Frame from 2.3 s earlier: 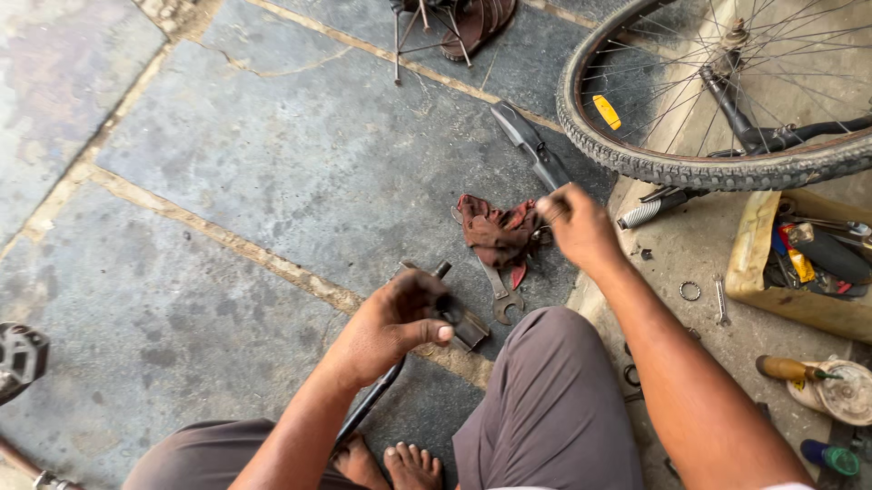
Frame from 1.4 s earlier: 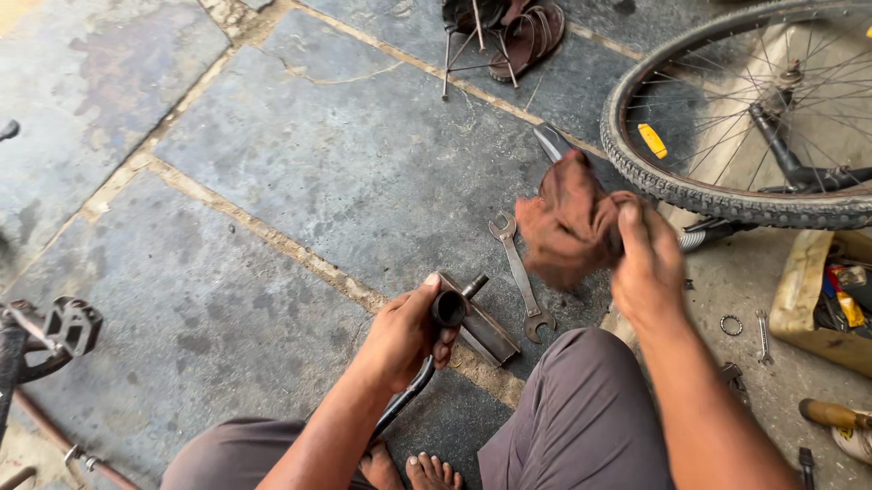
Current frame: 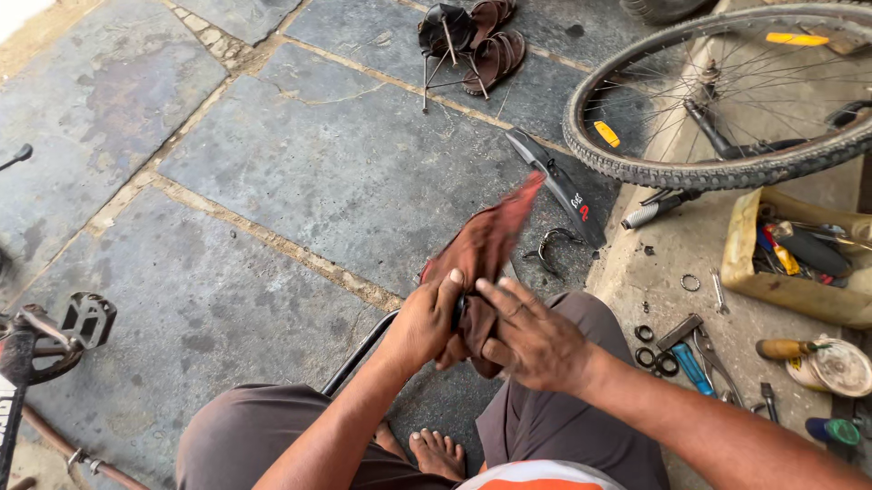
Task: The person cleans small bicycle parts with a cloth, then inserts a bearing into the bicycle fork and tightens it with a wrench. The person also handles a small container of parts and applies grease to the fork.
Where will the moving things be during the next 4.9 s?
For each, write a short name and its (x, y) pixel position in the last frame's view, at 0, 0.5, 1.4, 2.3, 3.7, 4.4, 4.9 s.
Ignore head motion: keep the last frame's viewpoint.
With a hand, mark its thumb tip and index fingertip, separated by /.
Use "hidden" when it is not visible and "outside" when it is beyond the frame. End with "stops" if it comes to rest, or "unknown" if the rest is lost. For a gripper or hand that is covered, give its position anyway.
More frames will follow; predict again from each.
dirty reddish-brown cloth: (477, 265) (477, 373) (470, 360) (543, 300) (527, 321) (531, 338) (534, 335)
black metal bearing cup: (459, 308) (477, 290) hidden hidden (500, 309) (517, 299) (511, 303)
left hand: (456, 274)/(455, 311) (475, 296)/(477, 274) (478, 293)/(476, 287) (480, 299)/(477, 284) (500, 312)/(504, 293) (512, 320)/(493, 281) (502, 337)/(506, 320)
right hand: (490, 345)/(477, 328) (540, 283)/(509, 267) (487, 340)/(487, 301) (495, 334)/(483, 320) (524, 326)/(520, 302) (537, 317)/(546, 300) (531, 327)/(543, 308)

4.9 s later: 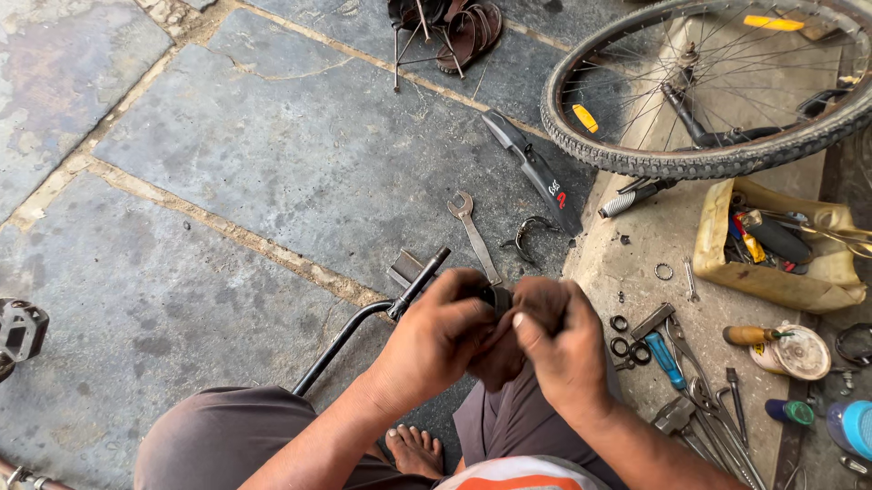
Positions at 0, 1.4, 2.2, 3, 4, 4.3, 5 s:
dirty reddish-brown cloth: (518, 331) (519, 340) (531, 346) (494, 374) (521, 323) (518, 304) (462, 361)
black metal bearing cup: (496, 299) (499, 313) (474, 305) (486, 323) (493, 335) (476, 319) (475, 317)
left hand: (486, 334)/(490, 317) (482, 340)/(491, 329) (447, 289)/(481, 289) (491, 333)/(494, 310) (479, 321)/(503, 316) (476, 323)/(484, 316) (473, 334)/(468, 303)
right hand: (514, 322)/(526, 303) (530, 327)/(535, 303) (557, 314)/(556, 288) (509, 365)/(490, 340) (514, 366)/(500, 345) (490, 361)/(487, 336) (472, 321)/(474, 313)

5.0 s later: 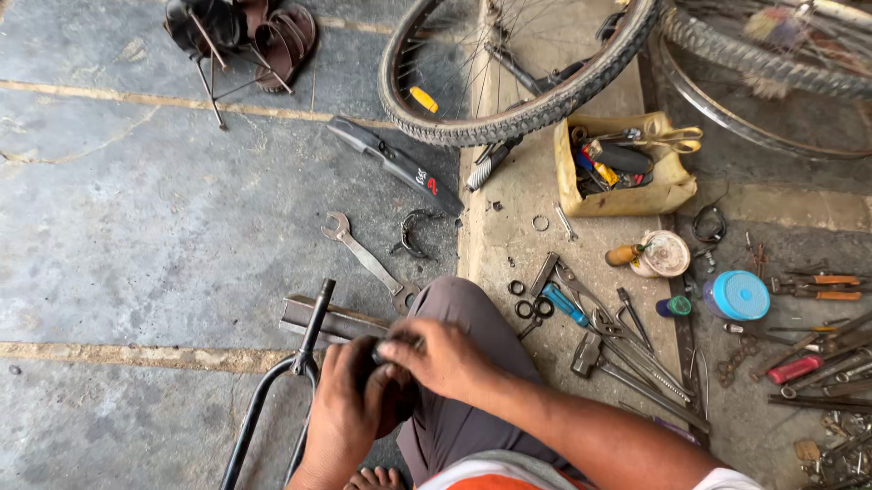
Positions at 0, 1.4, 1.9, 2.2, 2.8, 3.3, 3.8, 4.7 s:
dirty reddish-brown cloth: (392, 388) (356, 398) (367, 398) (377, 396) (379, 390) (371, 413) (373, 369) (361, 343)
black metal bearing cup: (380, 353) (536, 204) stops
dark metal bearing race ring: (544, 308) (544, 308) (544, 308) (544, 308) (538, 284) (283, 341) (276, 347) (323, 349)
left hand: (386, 368)/(370, 339) (320, 362)/(313, 357) (348, 361)/(345, 351) (360, 365)/(350, 351) (384, 356)/(380, 345) (291, 344)/(295, 341) (274, 351)/(289, 345) (308, 351)/(322, 341)
right hand: (382, 354)/(384, 339) (393, 366)/(393, 339) (481, 293)/(480, 285) (562, 317)/(545, 292) (524, 303)/(530, 273) (357, 351)/(363, 324) (365, 345)/(371, 342) (384, 318)/(377, 303)

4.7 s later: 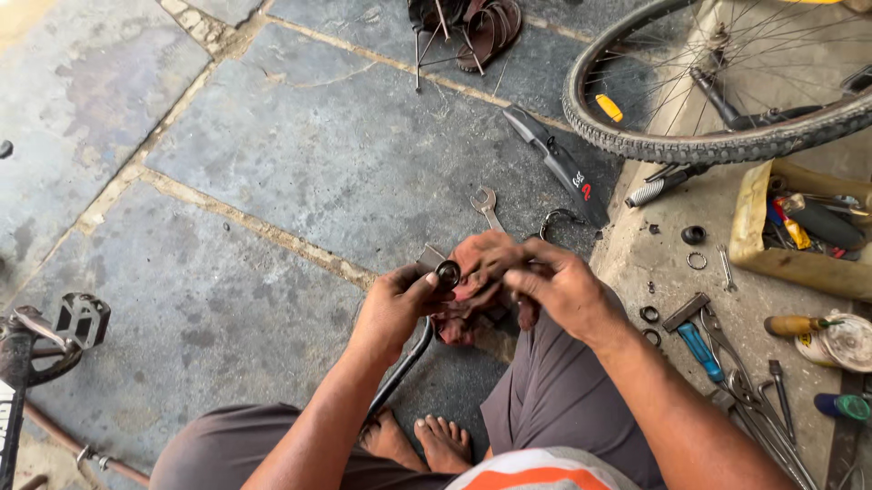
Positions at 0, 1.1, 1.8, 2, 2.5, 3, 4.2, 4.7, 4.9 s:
dirty reddish-brown cloth: (480, 283) (475, 298) (503, 277) (479, 281) (481, 284) (485, 288) (511, 269) (510, 282) (513, 272)
dark metal bearing race ring: (447, 275) (475, 279) (449, 274) (447, 274) (457, 276) (460, 281) (474, 288) (475, 283) (475, 281)
left hand: (434, 273)/(445, 272) (466, 297)/(470, 281) (434, 278)/(441, 271) (431, 279)/(437, 273) (454, 281)/(460, 273) (459, 284)/(465, 274) (464, 289)/(468, 284) (464, 303)/(462, 300) (475, 304)/(480, 294)
right hand: (508, 269)/(504, 257) (491, 285)/(496, 281) (521, 257)/(507, 239) (499, 275)/(493, 255) (476, 305)/(470, 293) (493, 297)/(496, 289) (520, 279)/(511, 279) (490, 306)/(481, 297) (495, 291)/(496, 281)

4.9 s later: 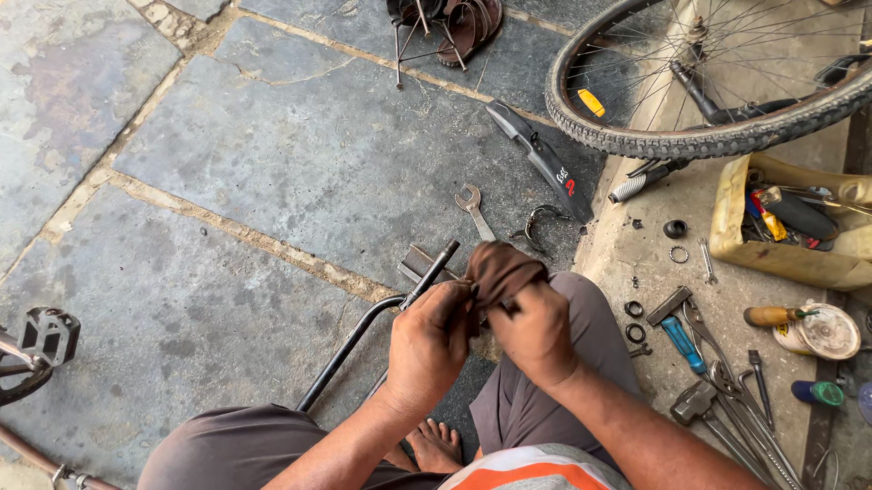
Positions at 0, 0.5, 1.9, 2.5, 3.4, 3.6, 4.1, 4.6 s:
dirty reddish-brown cloth: (501, 275) (493, 287) (482, 279) (476, 282) (500, 261) (478, 277) (478, 323) (495, 291)
dark metal bearing race ring: (464, 286) (464, 280) (447, 276) (457, 291) hidden hidden (469, 279) hidden
left hand: (464, 309)/(469, 299) (447, 289)/(450, 283) (444, 281)/(444, 274) (458, 295)/(458, 284) (455, 302)/(454, 286) (463, 310)/(460, 295) (469, 306)/(456, 272) (485, 324)/(464, 280)
right hand: (484, 296)/(485, 285) (512, 281)/(504, 260) (476, 308)/(479, 284) (476, 302)/(476, 283) (480, 310)/(479, 294) (475, 309)/(478, 296) (491, 282)/(478, 268) (504, 274)/(496, 266)

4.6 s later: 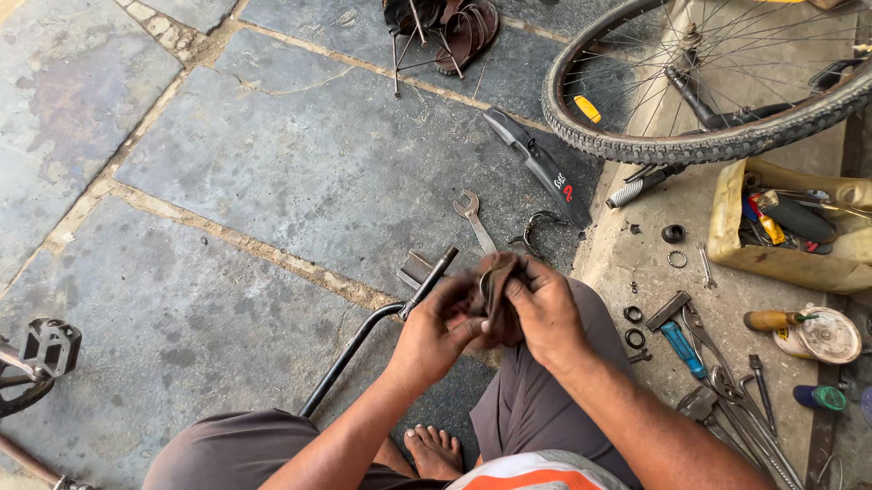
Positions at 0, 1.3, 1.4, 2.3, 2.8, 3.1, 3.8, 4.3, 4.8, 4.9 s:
dirty reddish-brown cloth: (496, 293) (506, 283) (487, 320) (482, 353) (508, 298) (497, 278) (488, 278) (488, 297) stops
dark metal bearing race ring: hidden hidden hidden (467, 295) (438, 286) (423, 272) hidden hidden hidden hidden
left hand: (485, 326)/(465, 281) (472, 304)/(466, 309) (482, 313)/(468, 305) (465, 306)/(467, 276) (415, 269)/(446, 274) (411, 268)/(430, 260) (444, 282)/(463, 311) (474, 308)/(466, 299) (466, 302)/(464, 287) (473, 309)/(471, 299)
right hand: (505, 275)/(497, 268) (473, 318)/(490, 306) (471, 315)/(490, 306) (491, 319)/(473, 317) (548, 281)/(518, 253) (536, 260)/(518, 254) (490, 333)/(482, 325) (474, 304)/(477, 292) (477, 315)/(478, 301) (477, 307)/(479, 298)

